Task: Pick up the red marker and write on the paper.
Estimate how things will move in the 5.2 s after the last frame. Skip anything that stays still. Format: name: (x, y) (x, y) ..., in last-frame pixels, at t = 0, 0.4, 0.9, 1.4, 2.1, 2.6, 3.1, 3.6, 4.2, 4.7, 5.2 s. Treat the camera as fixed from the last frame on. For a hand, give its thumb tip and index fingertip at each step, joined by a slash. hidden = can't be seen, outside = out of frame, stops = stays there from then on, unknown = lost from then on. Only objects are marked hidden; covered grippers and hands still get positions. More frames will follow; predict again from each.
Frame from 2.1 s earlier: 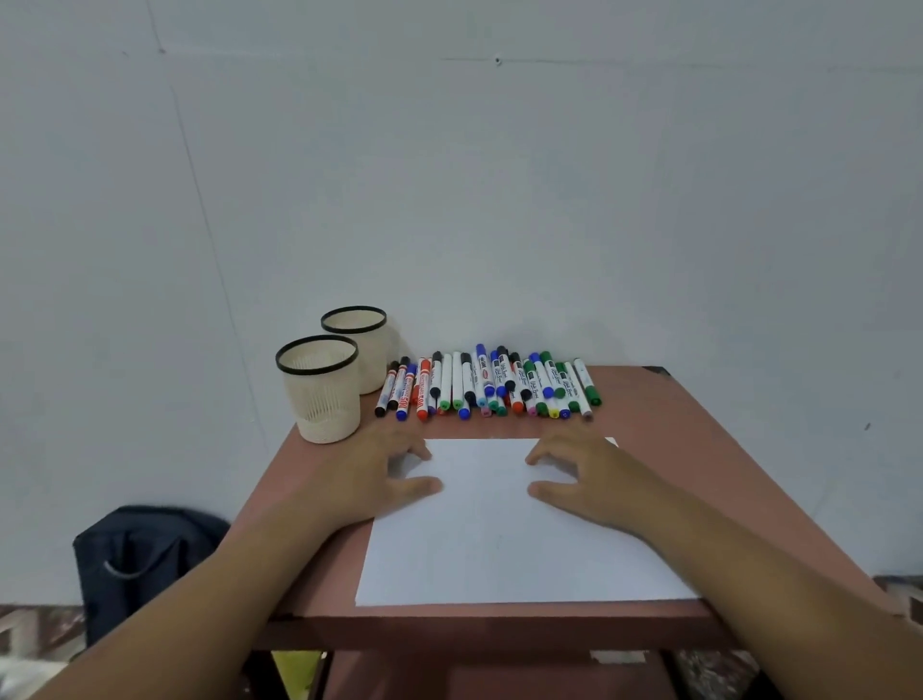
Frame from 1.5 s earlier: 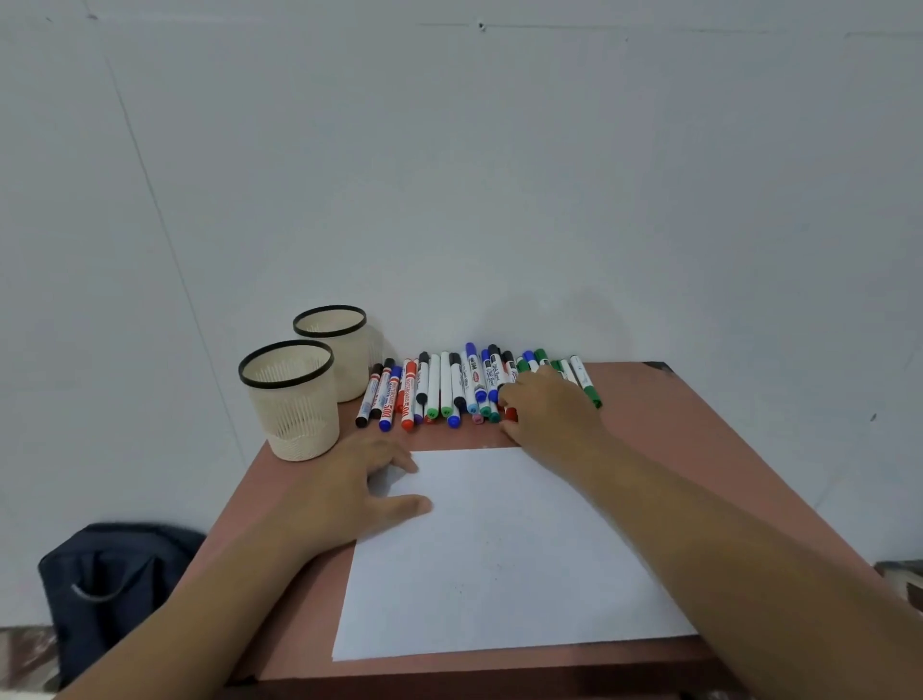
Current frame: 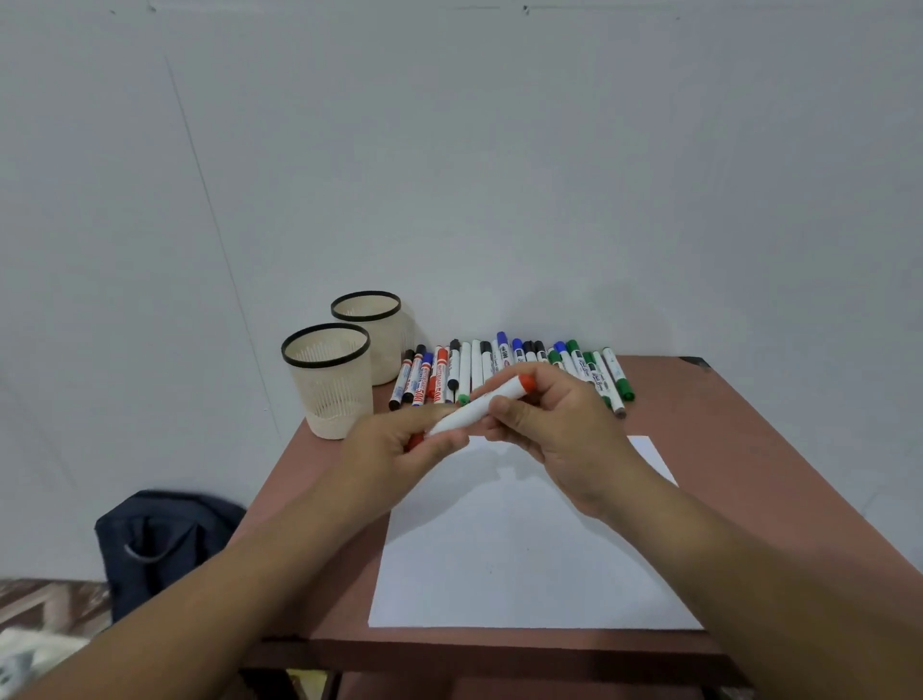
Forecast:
white marker with red cap: (473, 410) (469, 384) (440, 399) (439, 400) (444, 401) (449, 398) (451, 398) (456, 390) (434, 399) (415, 412) (413, 414)
left hand: (468, 433)/(472, 409) (417, 477)/(406, 451) (414, 478)/(409, 450) (414, 476)/(406, 453) (416, 475)/(406, 451) (416, 476)/(406, 451) (416, 477)/(405, 451) (379, 448)/(383, 430) (386, 442)/(391, 425) (384, 444)/(392, 436) (382, 446)/(385, 444)
right hand: (495, 403)/(486, 389) (444, 395)/(471, 363) (423, 405)/(434, 400) (425, 406)/(436, 399) (431, 411)/(439, 401) (436, 407)/(444, 396) (439, 406)/(448, 398) (443, 396)/(453, 384) (436, 409)/(433, 397) (418, 420)/(416, 409) (412, 424)/(410, 413)

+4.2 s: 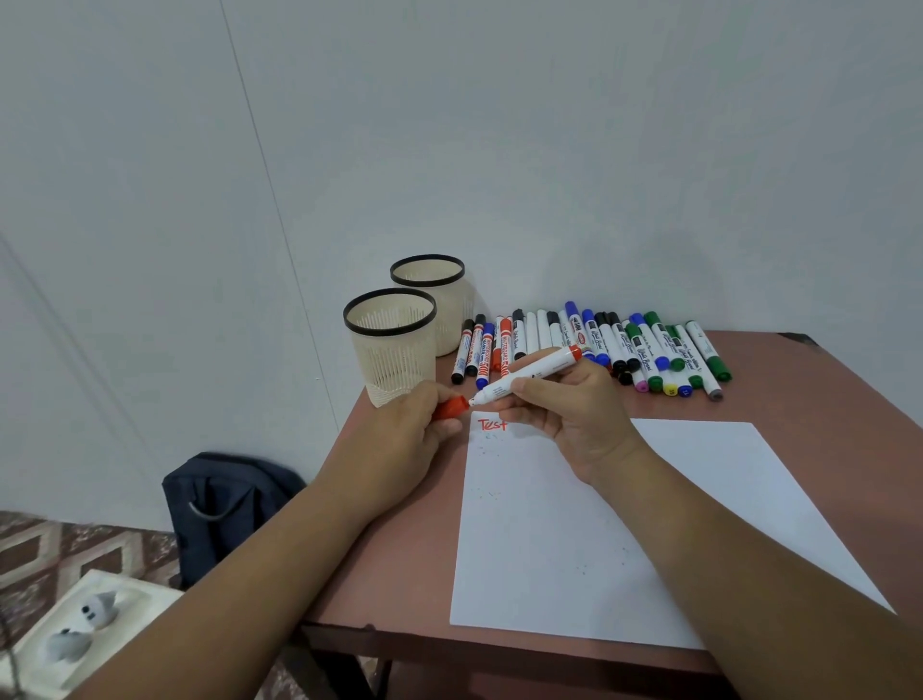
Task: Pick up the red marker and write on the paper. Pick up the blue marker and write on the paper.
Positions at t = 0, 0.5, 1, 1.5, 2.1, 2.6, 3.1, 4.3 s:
white marker with red cap: (526, 375) (502, 389) (500, 391) (547, 360) (455, 211) (416, 273) stops
red marker with 500 label: (506, 348) (506, 348) (506, 348) (506, 348) (506, 348) (506, 348) (505, 354) (491, 371)
left hand: (455, 419)/(459, 401) (453, 421)/(462, 413) (451, 423)/(455, 422) (498, 469)/(457, 439) (479, 434)/(454, 426) (480, 438)/(460, 427) (479, 438)/(461, 427) (453, 404)/(461, 402)
right hand: (511, 385)/(508, 372) (492, 397)/(489, 384) (485, 401)/(482, 389) (534, 361)/(552, 341) (477, 211)/(480, 193) (443, 256)/(459, 212) (525, 377)/(481, 372) (496, 369)/(491, 361)

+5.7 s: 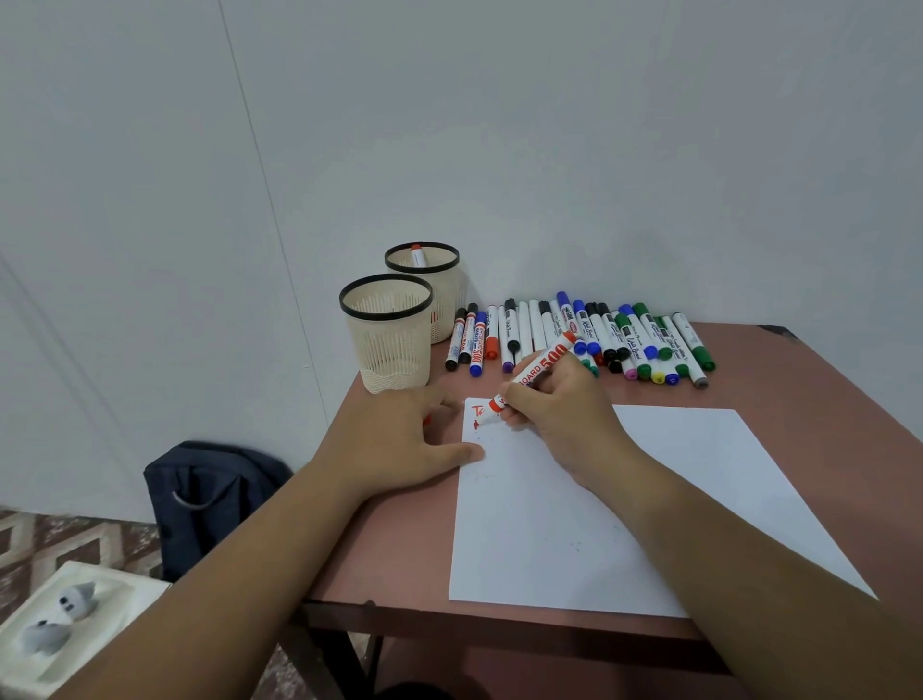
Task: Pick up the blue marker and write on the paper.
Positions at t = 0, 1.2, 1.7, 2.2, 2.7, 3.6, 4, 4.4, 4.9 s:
red marker with 500 label: (531, 375) (547, 371) (545, 373) (553, 372) (550, 364) (516, 386) (511, 392) (519, 375) (564, 324)
left hand: (485, 443)/(464, 398) (483, 440)/(463, 400) (484, 441)/(462, 402) (481, 444)/(461, 406) (443, 412)/(451, 378) (458, 415)/(456, 406) (444, 411)/(448, 412) (494, 453)/(479, 363) (488, 454)/(470, 410)
right hand: (501, 384)/(515, 376) (515, 378)/(530, 372) (519, 382)/(531, 375) (525, 379)/(536, 372) (516, 372)/(524, 361) (493, 396)/(501, 379) (488, 402)/(494, 386) (503, 380)/(508, 367) (558, 322)/(588, 300)

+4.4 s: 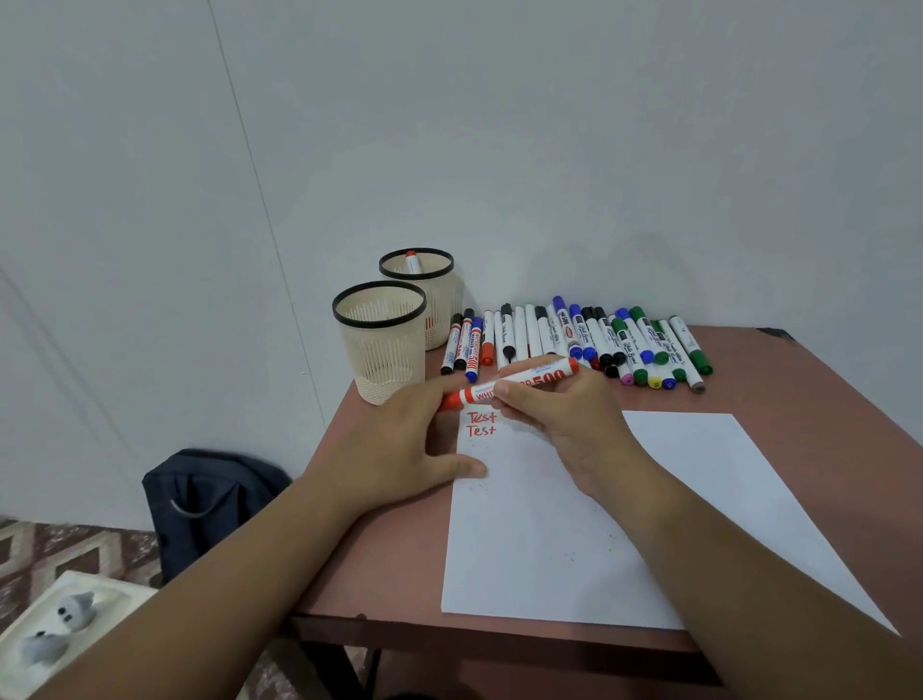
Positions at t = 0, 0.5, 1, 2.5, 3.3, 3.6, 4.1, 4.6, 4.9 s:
red marker with 500 label: (511, 384) (555, 333) (470, 213) (403, 266) stops
blue marker with 500 label: (475, 349) (475, 349) (475, 349) (479, 363) (486, 368) (479, 371) stops
left hand: (489, 461)/(473, 370) (482, 463)/(465, 418) (458, 416)/(449, 424) (435, 405)/(448, 410) (451, 395)/(461, 386) (446, 395)/(456, 405) (446, 402)/(458, 384) (443, 404)/(444, 409) (444, 398)/(452, 395)
right hand: (497, 388)/(502, 374) (552, 329)/(582, 305) (476, 209)/(487, 185) (495, 397)/(470, 389) (514, 352)/(510, 347) (480, 368)/(476, 357) (484, 368)/(479, 371) (483, 368)/(481, 378) (487, 362)/(482, 370)

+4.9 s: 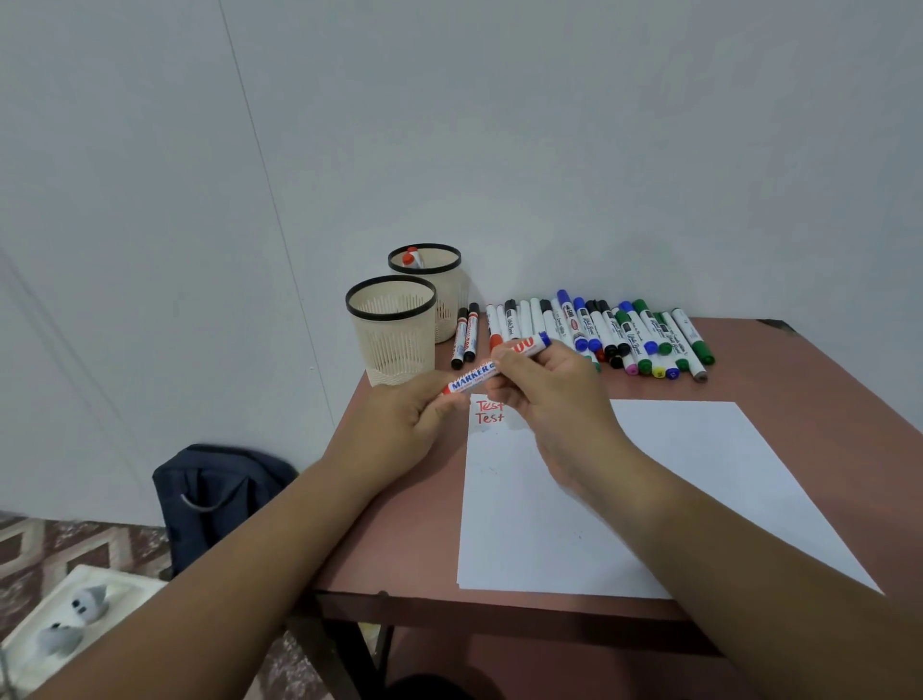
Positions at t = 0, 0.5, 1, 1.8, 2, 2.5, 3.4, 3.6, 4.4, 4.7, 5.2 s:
blue marker with 500 label: (495, 365) (540, 367) (533, 379) (541, 381) (543, 379) (552, 376) (562, 374) (564, 373) (562, 366) (557, 369) (534, 382)
left hand: (456, 387)/(462, 385) (494, 446)/(473, 389) (494, 449)/(477, 398) (491, 446)/(474, 397) (491, 445)/(474, 398) (491, 447)/(474, 398) (492, 446)/(475, 399) (492, 446)/(475, 400) (454, 409)/(455, 378) (458, 404)/(457, 384) (453, 402)/(465, 388)
right hand: (498, 352)/(493, 359) (507, 381)/(525, 360) (500, 396)/(512, 381) (508, 392)/(521, 380) (509, 389)/(524, 376) (518, 388)/(529, 375) (525, 385)/(537, 373) (523, 386)/(535, 372) (519, 368)/(524, 358) (512, 374)/(516, 361) (497, 391)/(507, 378)

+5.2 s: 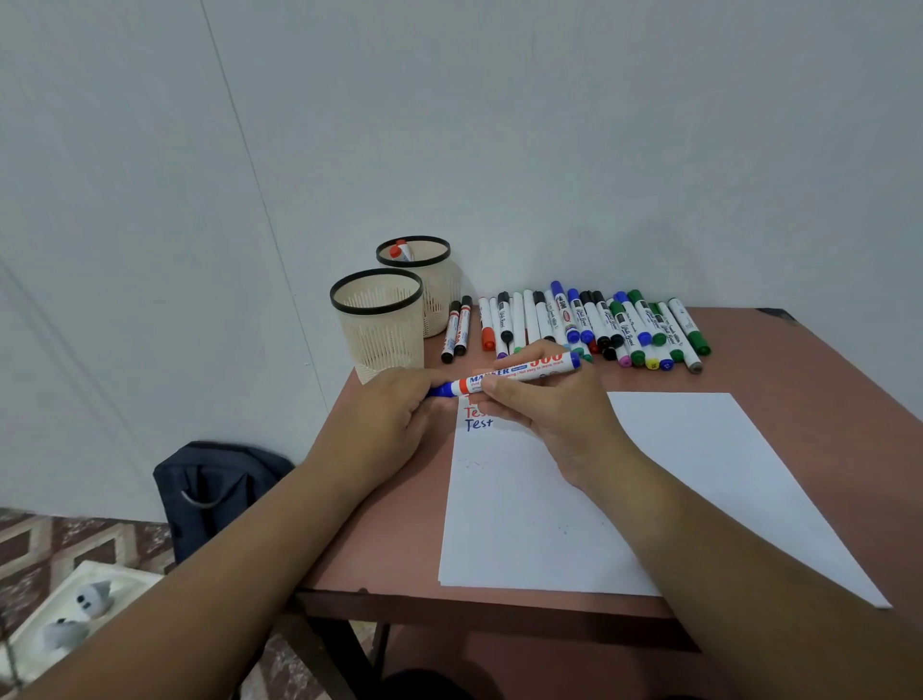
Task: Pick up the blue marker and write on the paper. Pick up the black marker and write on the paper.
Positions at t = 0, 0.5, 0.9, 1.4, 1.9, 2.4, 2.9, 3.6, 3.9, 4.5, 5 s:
blue marker with 500 label: (506, 375) (498, 379) (480, 363) (484, 366) (456, 171) (417, 233) (402, 250) stops
black marker with red band: (451, 332) (451, 332) (451, 332) (451, 332) (451, 332) (451, 332) (451, 332) (465, 326) (474, 342) (479, 356) (539, 363)
left hand: (441, 397)/(453, 382) (435, 396)/(442, 391) (445, 386)/(441, 376) (486, 440)/(469, 387) (484, 438)/(468, 392) (483, 438)/(467, 393) (483, 436)/(467, 397) (464, 405)/(438, 415) (458, 402)/(446, 358) (442, 383)/(453, 380) (443, 408)/(461, 392)
right hand: (483, 385)/(493, 371) (471, 389)/(484, 378) (494, 373)/(513, 323) (495, 377)/(497, 345) (471, 213)/(478, 187) (428, 234)/(433, 238) (468, 336)/(430, 328) (473, 332)/(463, 332) (495, 336)/(493, 321) (479, 346)/(474, 337) (504, 366)/(541, 347)

